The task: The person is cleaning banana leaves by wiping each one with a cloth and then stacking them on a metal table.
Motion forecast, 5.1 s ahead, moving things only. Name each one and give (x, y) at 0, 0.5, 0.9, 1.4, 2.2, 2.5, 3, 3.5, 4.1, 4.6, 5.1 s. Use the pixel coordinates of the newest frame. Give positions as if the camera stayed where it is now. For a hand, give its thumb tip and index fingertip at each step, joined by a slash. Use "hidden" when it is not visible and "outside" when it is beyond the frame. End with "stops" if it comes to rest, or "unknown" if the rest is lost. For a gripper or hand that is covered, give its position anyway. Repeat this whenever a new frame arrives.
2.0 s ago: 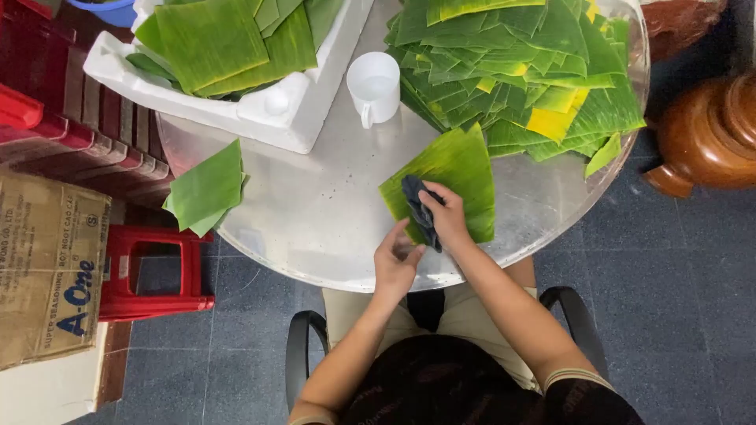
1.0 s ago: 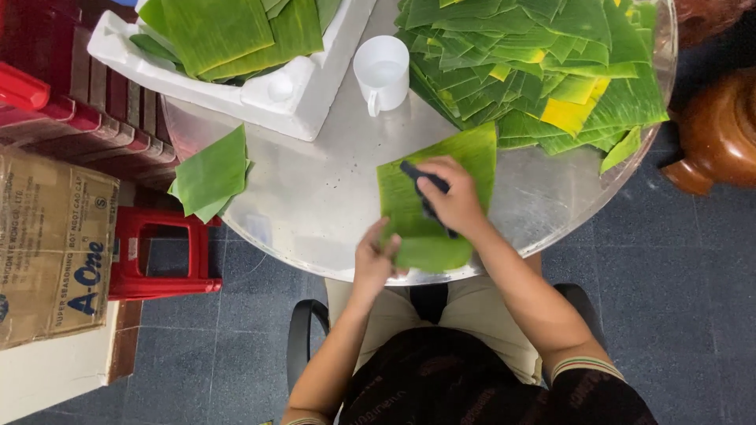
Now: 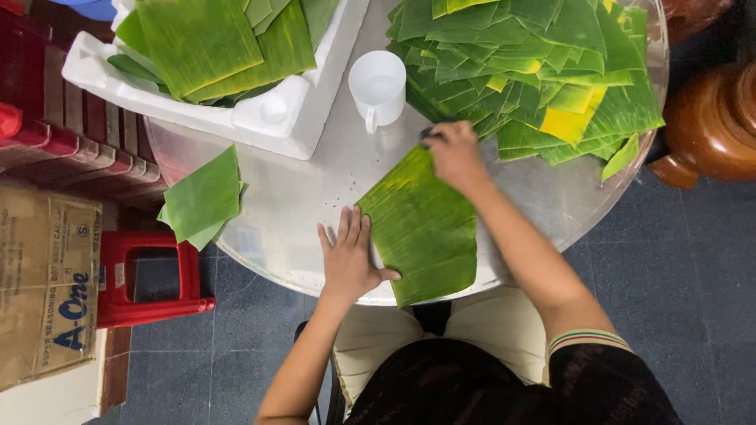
dark wiping cloth: (432, 136) (389, 250) (360, 206) (399, 229) (471, 205) (523, 224) (603, 239) (361, 211) (358, 213) (374, 158) (414, 240)
fan-shaped banana leaf: (423, 224) (426, 212) (406, 184) (405, 186) (408, 194) (412, 193) (416, 227) (445, 217) (436, 216) (432, 211) (429, 205)
left hand: (401, 278)/(367, 219) (358, 241)/(367, 218) (350, 229)/(347, 204) (346, 230)/(350, 205) (393, 260)/(386, 225) (410, 285)/(418, 260) (334, 213)/(349, 197) (351, 241)/(353, 230) (354, 245)/(344, 230) (343, 245)/(344, 231) (350, 243)/(345, 232)
right hand: (433, 152)/(425, 146) (392, 276)/(387, 276) (365, 225)/(356, 218) (389, 235)/(387, 231) (468, 223)/(458, 214) (538, 205)/(539, 197) (627, 225)/(623, 204) (370, 225)/(359, 218) (373, 232)/(358, 231) (378, 187)/(364, 179) (411, 262)/(398, 256)

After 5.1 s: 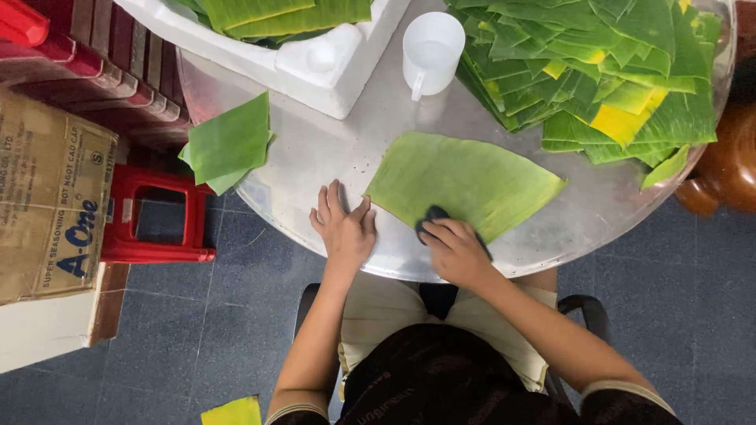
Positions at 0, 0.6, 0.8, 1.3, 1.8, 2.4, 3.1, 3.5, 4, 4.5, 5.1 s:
dark wiping cloth: (439, 222) (376, 190) (411, 139) (397, 172) (403, 191) (510, 161) (561, 175) (473, 245) (544, 303) (528, 308) (540, 315)
fan-shaped banana leaf: (461, 189) (466, 195) (460, 200) (464, 197) (460, 197) (447, 194) (457, 197) (457, 196) (457, 198) (402, 29) outside
left hand: (373, 215)/(370, 203) (387, 220)/(367, 201) (393, 222)/(368, 202) (392, 222)/(368, 202) (387, 220)/(369, 206) (382, 218)/(367, 211) (411, 228)/(403, 215) (451, 274)/(426, 221) (458, 272)/(458, 265) outside outside
right hand: (433, 244)/(421, 236) (381, 194)/(375, 186) (405, 156)/(401, 149) (398, 184)/(396, 177) (409, 204)/(404, 197) (493, 172)/(496, 164) (545, 178)/(546, 170) (453, 254)/(440, 248) (532, 304)/(519, 293) (521, 303)/(507, 295) (530, 304)/(518, 292)

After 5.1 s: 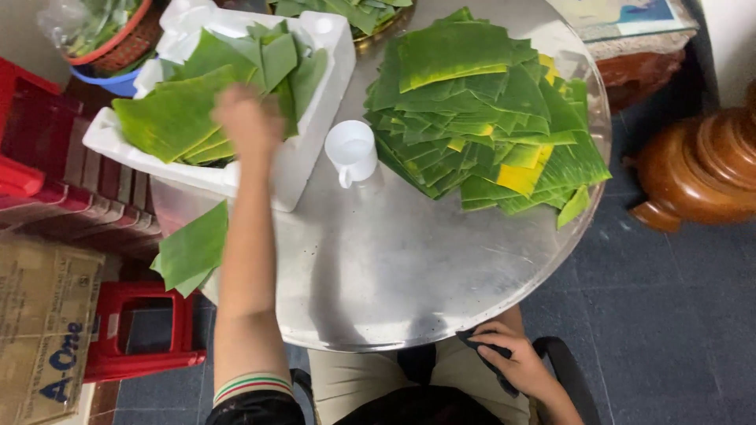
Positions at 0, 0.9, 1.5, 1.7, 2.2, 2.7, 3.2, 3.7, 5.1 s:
dark wiping cloth: (491, 357) (541, 367) (519, 363) (469, 339) (339, 267) (370, 281) (375, 284) (381, 244) (550, 291)
smooth rectangular banana leaf: (454, 56) (484, 46) (477, 220) (416, 267) (382, 279) (380, 277) (384, 282) (386, 281) (402, 324)
left hand: (264, 106)/(261, 101) (423, 98)/(428, 90) (405, 246)/(415, 236) (355, 288)/(362, 274) (330, 304)/(332, 290) (323, 303)/(326, 292) (352, 308)/(346, 293) (348, 309)/(348, 297) (429, 358)/(434, 348)
right hand: (480, 347)/(467, 336) (530, 360)/(519, 350) (509, 357)/(496, 346) (458, 337)/(447, 329) (332, 283)/(327, 280) (362, 297)/(351, 293) (374, 297)/(367, 293) (357, 249)/(355, 242) (551, 284)/(552, 273)

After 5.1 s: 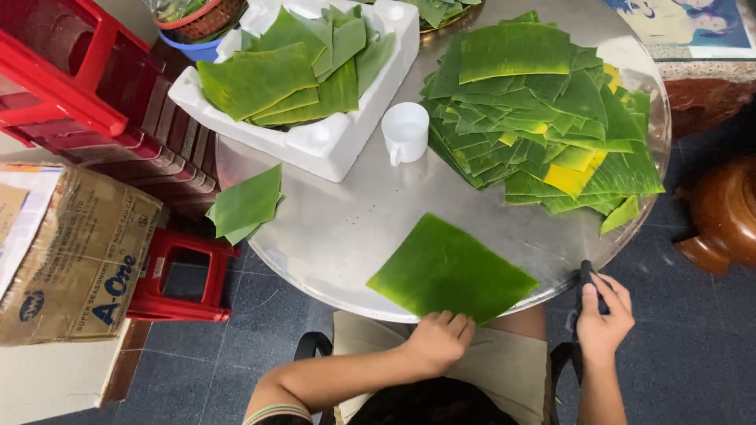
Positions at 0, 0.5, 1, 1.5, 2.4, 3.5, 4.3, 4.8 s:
dark wiping cloth: (589, 289) (539, 242) (387, 220) (380, 219) (391, 233) (404, 198) (425, 193) (397, 238)
smooth rectangular banana leaf: (451, 274) (442, 246) (421, 257) (424, 235) (424, 235) (414, 232) (404, 238) (413, 241)
left hand: (458, 332)/(464, 323) (375, 214)/(376, 227) (369, 244)/(371, 235) (370, 243)/(362, 227) (362, 239)/(364, 231) (379, 258)/(364, 230) stops
right hand: (592, 283)/(594, 272) (526, 249)/(524, 238) (389, 237)/(377, 227) (377, 233)/(368, 227) (386, 249)/(376, 245) (395, 214)/(392, 199) (407, 203)/(405, 196) (391, 244)/(384, 233)

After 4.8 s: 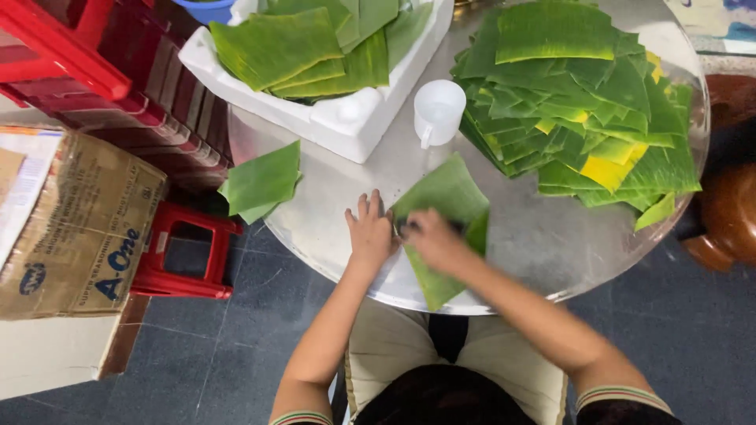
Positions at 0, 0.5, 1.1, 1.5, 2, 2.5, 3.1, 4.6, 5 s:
dark wiping cloth: (425, 227) (454, 225) (440, 226) (450, 239) (446, 282) (453, 282) (446, 211) (576, 245) (579, 246)
smooth rectangular banana leaf: (443, 230) (445, 230) (445, 231) (450, 220) (449, 226) (447, 226) (448, 236) (383, 28) (294, 44)
left hand: (405, 242)/(390, 213) (402, 239)/(390, 215) (403, 247)/(388, 218) (434, 301)/(410, 247) (439, 312)/(410, 246) (435, 312)/(408, 248) (437, 311)/(405, 245) (293, 49)/(299, 45) (370, 49)/(360, 40)
right hand: (418, 233)/(411, 221) (440, 233)/(431, 222) (433, 238)/(428, 228) (433, 250)/(425, 237) (424, 278)/(421, 274) (434, 288)/(426, 280) (431, 226)/(420, 223) (571, 245)/(567, 234) (569, 246)/(566, 234)

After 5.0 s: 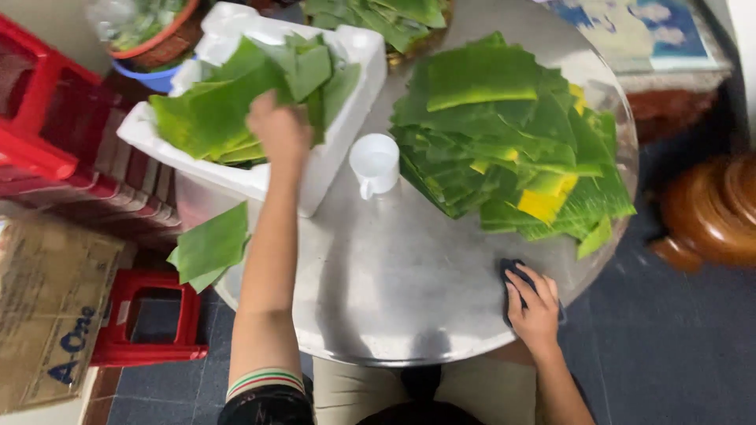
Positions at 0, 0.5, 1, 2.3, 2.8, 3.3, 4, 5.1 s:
dark wiping cloth: (520, 284) (520, 284) (522, 285) (368, 274) (441, 318) (357, 271) (432, 227) (498, 292)
ribbed rectangular banana leaf: (482, 78) (482, 78) (476, 77) (446, 270) (430, 275) (428, 296) (415, 297) (422, 288)
left hand: (298, 113)/(288, 105) (467, 154)/(474, 131) (437, 116)/(439, 111) (354, 305)/(355, 282) (359, 296)/(350, 283) (370, 310)/(341, 284) (371, 314)/(341, 279) (357, 287)/(343, 269)
right hand: (511, 285)/(507, 273) (511, 285)/(505, 274) (510, 287)/(504, 275) (369, 283)/(363, 279) (431, 325)/(422, 319) (352, 278)/(346, 273) (413, 231)/(409, 222) (497, 293)/(491, 283)

